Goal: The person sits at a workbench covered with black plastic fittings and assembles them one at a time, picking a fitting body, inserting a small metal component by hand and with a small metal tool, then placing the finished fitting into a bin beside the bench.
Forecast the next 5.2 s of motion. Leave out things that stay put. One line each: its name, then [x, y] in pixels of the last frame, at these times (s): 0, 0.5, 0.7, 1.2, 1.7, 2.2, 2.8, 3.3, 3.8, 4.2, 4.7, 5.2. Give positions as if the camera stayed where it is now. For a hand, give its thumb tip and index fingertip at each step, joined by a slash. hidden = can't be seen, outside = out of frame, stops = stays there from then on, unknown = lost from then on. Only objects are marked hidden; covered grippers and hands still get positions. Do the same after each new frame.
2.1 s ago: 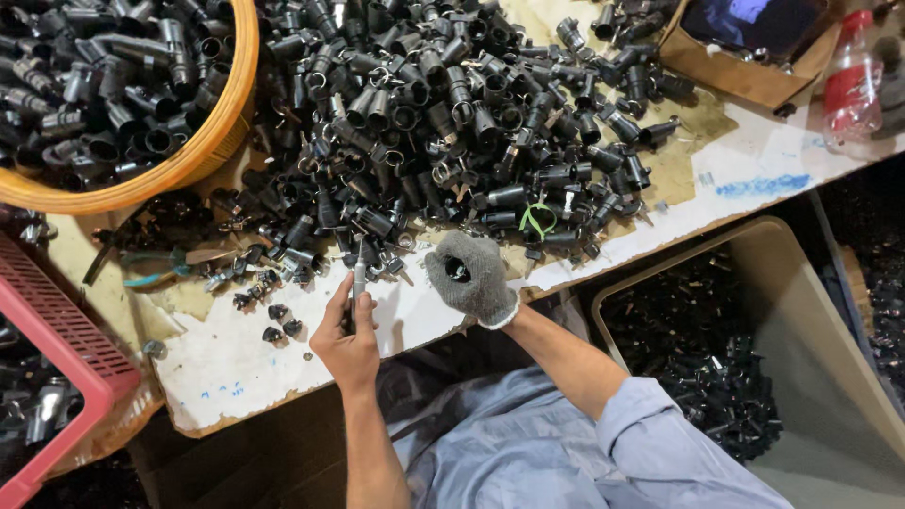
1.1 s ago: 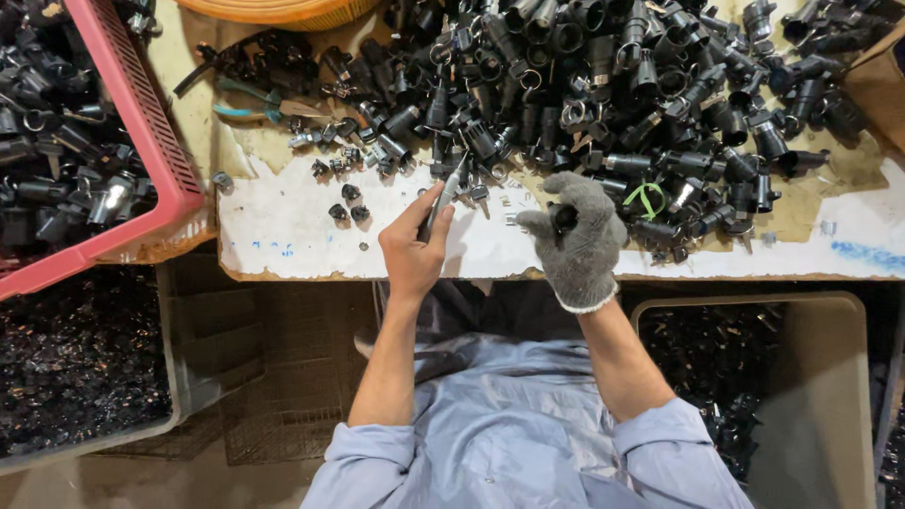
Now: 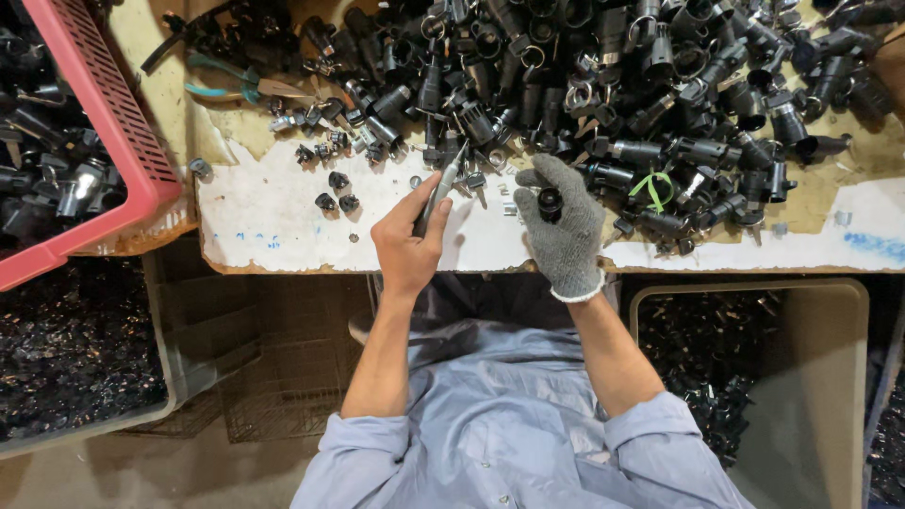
slim silver metal tool: [441, 191] [441, 192] [442, 191] [447, 189] [451, 192] [452, 198] [453, 199] [454, 196] [453, 192] [451, 191] [483, 160] [538, 159]
black cylindrical plastic fitting: [549, 204] [544, 212] [542, 216] [551, 231] [580, 242] [590, 262] [597, 271] [602, 278] [604, 313] [606, 342] [585, 237] [572, 198]
left hand: [446, 202]/[435, 175] [445, 203]/[434, 175] [447, 203]/[435, 175] [451, 202]/[440, 174] [456, 206]/[444, 178] [457, 210]/[444, 183] [459, 210]/[446, 182] [458, 210]/[445, 183] [455, 207]/[444, 181] [453, 203]/[442, 177] [470, 207]/[470, 169] [433, 193]/[427, 174]
right hand: [517, 194]/[538, 161] [511, 202]/[534, 168] [509, 205]/[534, 167] [517, 200]/[539, 195] [554, 209]/[572, 210] [574, 222]/[584, 228] [580, 231]/[581, 232] [576, 237]/[571, 241] [575, 280]/[593, 281] [563, 291]/[578, 292] [559, 214]/[588, 204] [550, 185]/[575, 179]

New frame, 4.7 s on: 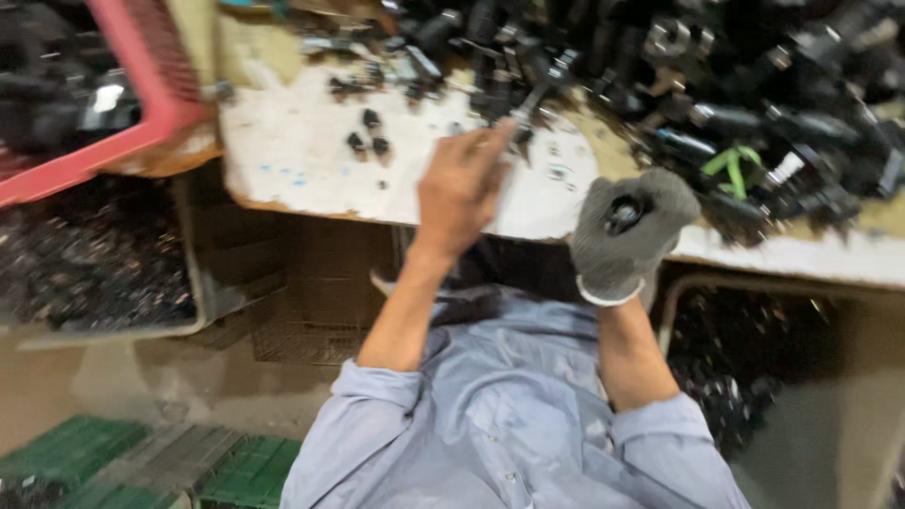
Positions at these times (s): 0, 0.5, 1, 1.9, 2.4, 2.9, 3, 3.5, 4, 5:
slim silver metal tool: [523, 113] [613, 145] stops
black cylindrical plastic fitting: [624, 213] [617, 167] [540, 176] [536, 171] [572, 173] [550, 171] [540, 174] [536, 181] [532, 194] [609, 219]
small black and metal contact insert: [379, 146] [379, 146] [370, 140] [358, 132] [514, 188] [583, 199] [569, 200] [560, 202] hidden hidden
left hand: [502, 164]/[507, 122] [464, 145]/[459, 122] [393, 123]/[376, 96] [379, 113]/[368, 106] [499, 185]/[508, 172] [544, 197]/[545, 186] [533, 196]/[534, 185] [522, 194]/[524, 182] [533, 193]/[538, 180] [434, 134]/[417, 99]
right hand: [599, 184]/[634, 177] [595, 149]/[625, 145] [516, 172]/[546, 142] [500, 191]/[538, 130] [551, 161]/[579, 135] [526, 179]/[555, 140] [525, 174]/[549, 141] [523, 173]/[544, 142] [526, 193]/[539, 145] [619, 201]/[611, 196]

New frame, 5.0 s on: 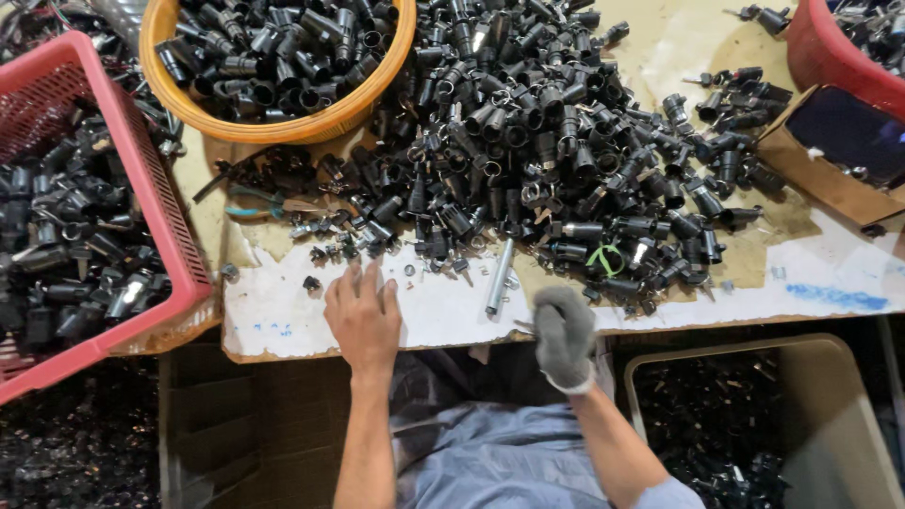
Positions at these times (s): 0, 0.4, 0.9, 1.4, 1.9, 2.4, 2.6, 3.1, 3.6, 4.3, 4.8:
black cylindrical plastic fitting: [544, 325] [716, 420] hidden hidden hidden hidden hidden hidden hidden hidden hidden
black cylindrical plastic fitting: hidden hidden hidden hidden [673, 279] [559, 311] [531, 302] [501, 296] [493, 299] [487, 301] [518, 299]
small black and metal contact insert: hidden hidden hidden [375, 289] [364, 312] [360, 313] [354, 316] [499, 298] hidden hidden hidden
left hand: [390, 287]/[373, 263] [404, 291]/[371, 258] [395, 290]/[390, 275] [369, 280]/[366, 277] [379, 284]/[371, 292] [374, 288]/[366, 296] [369, 287]/[362, 297] [500, 301]/[494, 292] [493, 300]/[493, 290] [487, 300]/[493, 290] [378, 276]/[348, 250]
right hand: [548, 309]/[540, 306] [693, 393]/[708, 393] [678, 378]/[680, 379] [580, 230]/[589, 204] [632, 276]/[647, 264] [532, 290]/[544, 298] [506, 287]/[526, 287] [488, 297]/[495, 263] [483, 302]/[487, 264] [484, 303]/[484, 258] [521, 292]/[514, 287]

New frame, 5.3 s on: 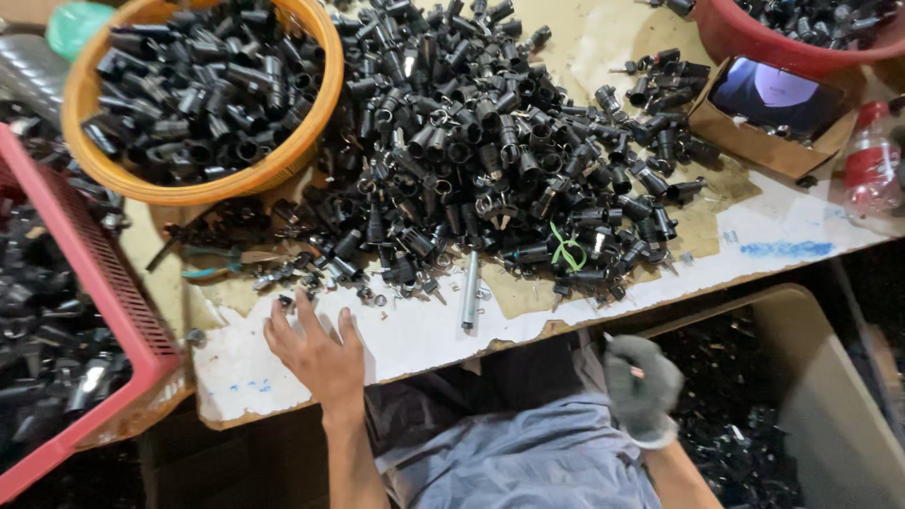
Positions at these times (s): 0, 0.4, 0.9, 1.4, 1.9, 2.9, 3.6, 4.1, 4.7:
black cylindrical plastic fitting: hidden hidden hidden hidden hidden hidden [506, 337] [514, 402] [525, 423]
small black and metal contact insert: hidden hidden [318, 345] [342, 331] [352, 329] [359, 320] [364, 317] [497, 407] hidden
left hand: [345, 313]/[307, 292] [347, 324]/[344, 297] [326, 319]/[325, 314] [355, 315]/[340, 312] [367, 314]/[349, 319] [371, 309]/[356, 314] [374, 310]/[360, 310] [503, 405]/[493, 397] [532, 432]/[525, 423]
right hand: [613, 350]/[617, 344] [655, 385]/[673, 392] [637, 331]/[641, 325] [533, 261]/[526, 236] [520, 188]/[543, 154] [486, 132]/[512, 119] [478, 327]/[492, 327] [513, 414]/[498, 375] [533, 438]/[497, 393]

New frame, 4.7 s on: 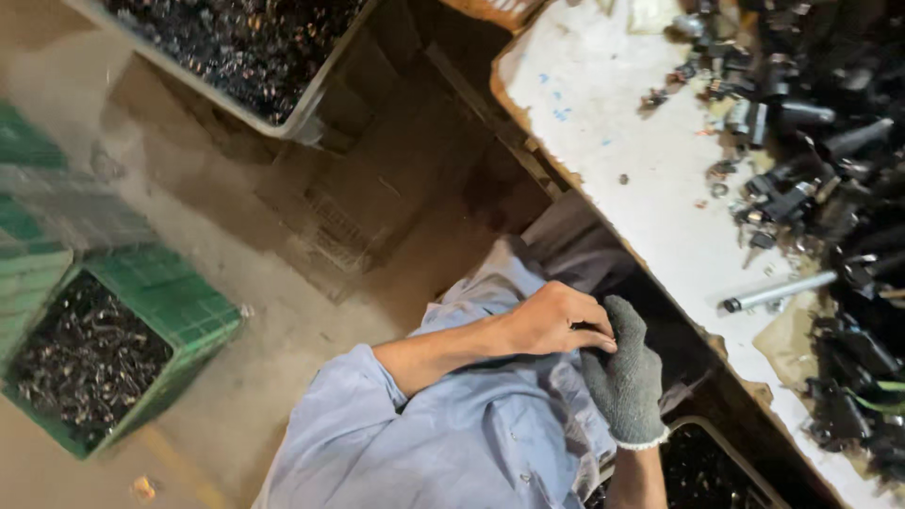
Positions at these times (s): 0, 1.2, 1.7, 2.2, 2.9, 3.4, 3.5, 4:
black cylindrical plastic fitting: [600, 336] [660, 411] [686, 454] hidden hidden hidden hidden hidden
black cylindrical plastic fitting: hidden hidden hidden hidden hidden [790, 322] [720, 320] [696, 275]
small black and metal contact insert: hidden hidden hidden [665, 114] [697, 129] [680, 139] [673, 140] [674, 215]
left hand: [609, 352]/[610, 341] [637, 305]/[645, 296] [695, 148]/[706, 110] [677, 125]/[675, 104] [695, 136]/[706, 110] [667, 147]/[668, 134] [660, 147]/[663, 134] [660, 213]/[671, 205]
right hand: [586, 347]/[618, 300] [673, 398]/[678, 379] [683, 436]/[699, 438] [746, 304]/[787, 295] [880, 56]/outside [779, 285]/[803, 291] [720, 286]/[740, 302] [685, 256]/[716, 264]

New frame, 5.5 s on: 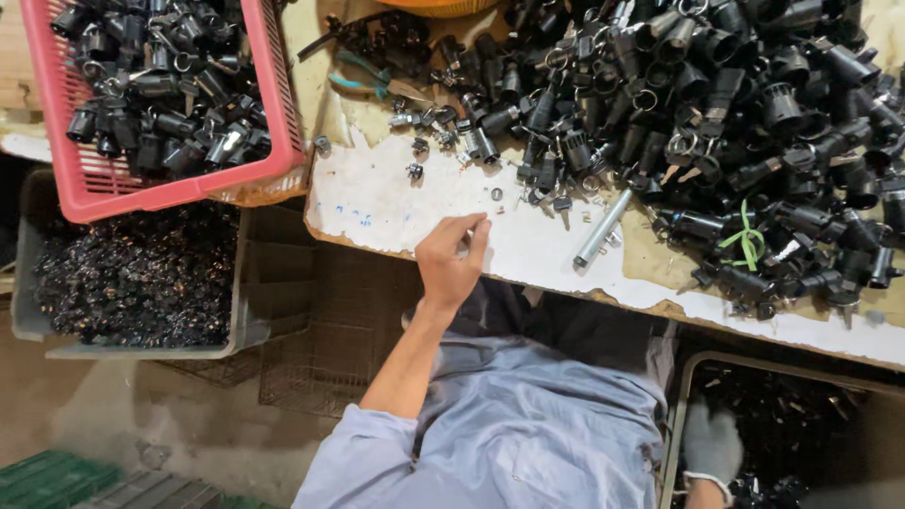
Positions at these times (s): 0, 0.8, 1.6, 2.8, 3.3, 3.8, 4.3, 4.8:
black cylindrical plastic fitting: hidden hidden hidden [656, 249] [576, 250] [565, 250] [560, 251] [610, 260]
small black and metal contact insert: hidden hidden [455, 149] [504, 194] [579, 244] [566, 243] [556, 241] [610, 255]
left hand: [483, 222]/[479, 213] [454, 145]/[442, 131] [465, 158]/[459, 140] [505, 204]/[496, 191] [573, 253]/[576, 240] [565, 253]/[559, 242] [558, 257]/[538, 246] [572, 255]/[566, 241]
right hand: [698, 394]/[710, 406] [708, 366]/[698, 373] [725, 361]/[735, 358] [622, 237]/[645, 230] [561, 252]/[581, 220] [552, 259]/[572, 210] [552, 265]/[567, 209] [585, 246]/[620, 214]

